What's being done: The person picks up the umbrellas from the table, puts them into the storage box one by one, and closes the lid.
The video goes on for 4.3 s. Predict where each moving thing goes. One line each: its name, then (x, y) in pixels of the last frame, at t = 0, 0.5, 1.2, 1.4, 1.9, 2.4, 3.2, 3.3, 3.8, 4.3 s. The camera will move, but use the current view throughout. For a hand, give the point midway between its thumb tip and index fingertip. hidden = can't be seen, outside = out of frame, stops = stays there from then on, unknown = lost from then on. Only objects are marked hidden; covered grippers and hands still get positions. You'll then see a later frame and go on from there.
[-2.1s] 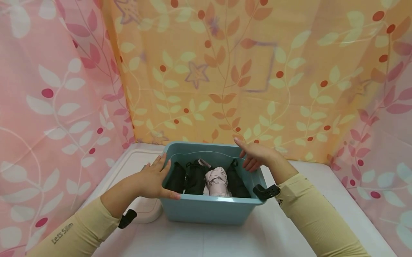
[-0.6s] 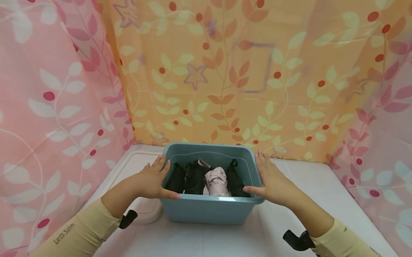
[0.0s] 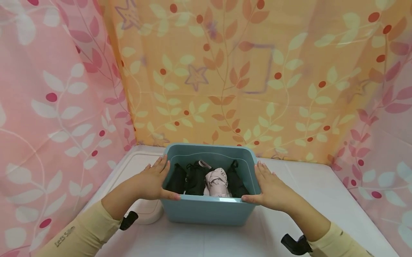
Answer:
left hand: (173, 179) (162, 176) (117, 185) (112, 191) (104, 196) (104, 197) (104, 200) (104, 200) (104, 198) (98, 195)

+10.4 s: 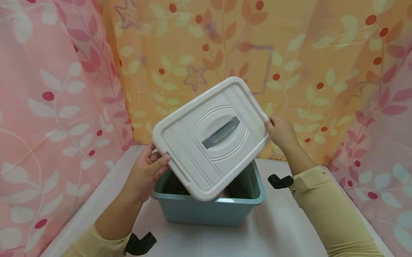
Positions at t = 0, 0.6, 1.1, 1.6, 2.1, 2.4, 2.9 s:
white plastic box lid with gray handle: (218, 134) (218, 132) (215, 135) (210, 141) (209, 154) (209, 159) hidden
left hand: (166, 147) (180, 164) (169, 156) (157, 154) (155, 163) (157, 170) unknown
right hand: (266, 120) (267, 130) (265, 140) (258, 156) (255, 169) (254, 175) unknown

